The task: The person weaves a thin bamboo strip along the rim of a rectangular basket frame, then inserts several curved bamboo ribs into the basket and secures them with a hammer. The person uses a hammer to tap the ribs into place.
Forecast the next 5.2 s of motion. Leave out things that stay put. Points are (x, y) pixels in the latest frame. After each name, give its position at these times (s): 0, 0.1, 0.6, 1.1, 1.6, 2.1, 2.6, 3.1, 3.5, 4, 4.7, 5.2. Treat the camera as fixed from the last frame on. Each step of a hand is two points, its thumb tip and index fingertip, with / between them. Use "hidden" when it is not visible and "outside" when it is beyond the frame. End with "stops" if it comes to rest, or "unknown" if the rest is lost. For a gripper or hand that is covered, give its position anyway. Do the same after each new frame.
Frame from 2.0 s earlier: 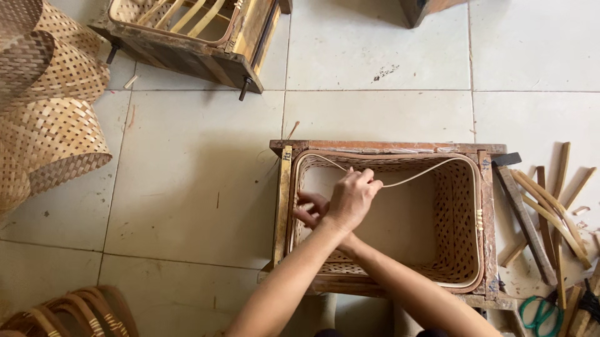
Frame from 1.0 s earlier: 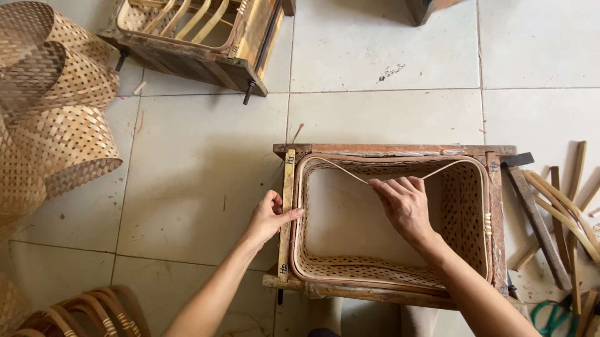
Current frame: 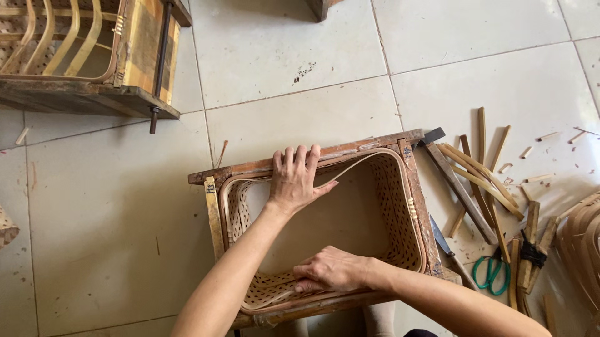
thin pale bamboo hoop: (314, 185) (314, 183) (318, 180) (317, 184) (303, 183) (317, 186) (310, 187) (311, 185) (309, 185) (313, 179) (309, 170) (312, 170)
left hand: (336, 183)/(313, 147) (336, 179)/(313, 147) (339, 175)/(312, 147) (335, 179)/(317, 143) (327, 274)/(327, 269) (359, 318)/(336, 269) (355, 313)/(339, 270) (356, 308)/(340, 273) (345, 281)/(325, 253) (342, 172)/(320, 144) stops
right hand: (297, 290)/(307, 279) (297, 288)/(309, 277) (302, 288)/(307, 279) (325, 282)/(318, 259) (407, 264)/(415, 262) (270, 245)/(268, 238) (233, 242)/(238, 244) (227, 243)/(239, 242) (230, 245)/(237, 240) (240, 242)/(239, 236) (234, 253)/(228, 235) (236, 252)/(228, 238)

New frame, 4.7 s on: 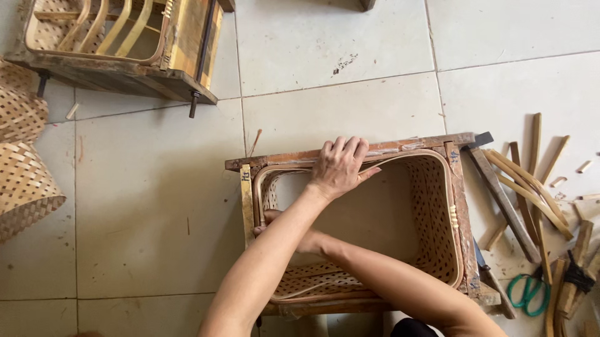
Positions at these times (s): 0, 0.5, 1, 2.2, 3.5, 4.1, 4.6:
left hand: (380, 171)/(360, 144) (379, 169)/(362, 147) (369, 245)/(355, 214) (274, 292)/(272, 282) (380, 315)/(376, 272) (384, 310)/(375, 278) (379, 312)/(372, 281)
right hand: (263, 243)/(258, 225) (265, 242)/(257, 228) (306, 212)/(304, 211) (329, 277)/(326, 270) (259, 221)/(272, 221) (271, 219)/(277, 218) (287, 212)/(288, 222)

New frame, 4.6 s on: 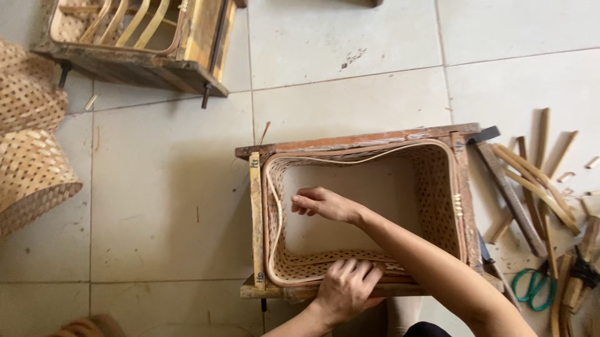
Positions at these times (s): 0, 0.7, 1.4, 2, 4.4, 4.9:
thin pale bamboo hoop: (354, 162) (546, 272) stops
hammer with wooden handle: (508, 192) (483, 178) (540, 192) (466, 215) (507, 244) (507, 244)
left hand: (382, 299)/(375, 268) (297, 284)/(287, 256) (322, 295)/(305, 267) (323, 299)/(305, 271) unknown
right hand: (294, 199)/(295, 209) (501, 218)/(510, 206) (526, 202)/(526, 207) (449, 216)/(446, 218) outside outside

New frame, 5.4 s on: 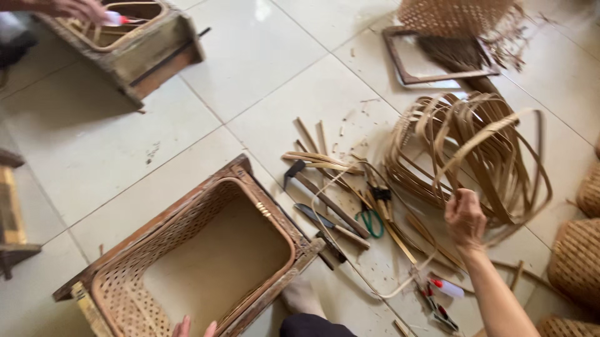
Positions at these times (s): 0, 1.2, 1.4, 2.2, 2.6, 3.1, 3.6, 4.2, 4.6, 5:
tan bamboo hoop: (487, 140) (178, 191) (169, 205) (163, 209) (156, 188) (167, 201) (165, 206) (169, 205) (171, 208) (177, 220)
left hand: (199, 326)/(194, 313) outside outside outside outside outside outside outside outside outside
right hand: (450, 194)/(454, 191) outside outside (238, 213)/(229, 206) (249, 168)/(253, 173) (273, 204)/(277, 193) (310, 268)/(291, 254) (276, 284)/(271, 278) (239, 265)/(238, 264) (167, 226)/(167, 221)

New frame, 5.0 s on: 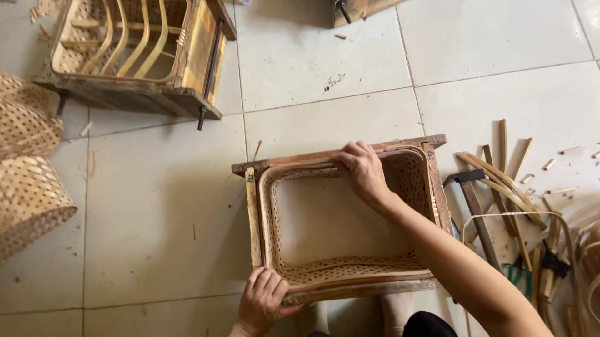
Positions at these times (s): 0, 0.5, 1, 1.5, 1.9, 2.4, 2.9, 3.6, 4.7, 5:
tan bamboo hoop: (339, 163) (349, 174) (335, 170) (334, 170) (335, 178) (335, 182) (344, 178) (348, 174) (351, 183) (352, 184)
left hand: (305, 308)/(284, 283) (338, 189)/(350, 162) (337, 177)/(339, 174) (336, 175)/(339, 170) (339, 182)/(339, 178) (339, 182)/(338, 179) (348, 181)/(347, 177) (317, 184)/(309, 162) (267, 193)/(252, 190) (268, 213)/(247, 199)
right hand: (331, 163)/(332, 159) (351, 191)/(346, 177) (419, 212)/(437, 196) (419, 202)/(420, 198) (417, 191)/(418, 189) (414, 194)/(418, 190) (407, 161)/(431, 146) (401, 160)/(417, 133) (320, 182)/(321, 180) (309, 187)/(305, 178)

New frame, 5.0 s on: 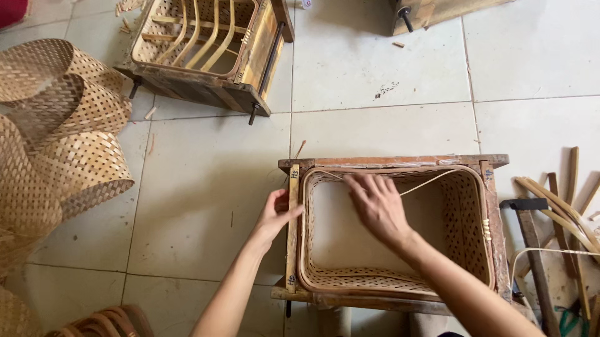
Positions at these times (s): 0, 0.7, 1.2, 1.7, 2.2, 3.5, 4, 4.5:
tan bamboo hoop: (394, 194) (396, 193) (394, 194) (390, 193) (395, 189) (376, 192) (385, 188) (388, 178)
left hand: (302, 212)/(284, 194) (304, 248)/(292, 214) (306, 238)/(292, 208) (306, 191)/(298, 176) (311, 190)/(297, 176) (398, 189)/(383, 145) (409, 185)/(388, 147) (412, 178)/(390, 152)
right hand: (348, 193)/(344, 183) (303, 216)/(298, 214) (301, 216)/(308, 215) (355, 191)/(354, 186) (357, 186)/(355, 179) (407, 241)/(408, 228) (367, 288)/(370, 279) (364, 278)/(370, 270)

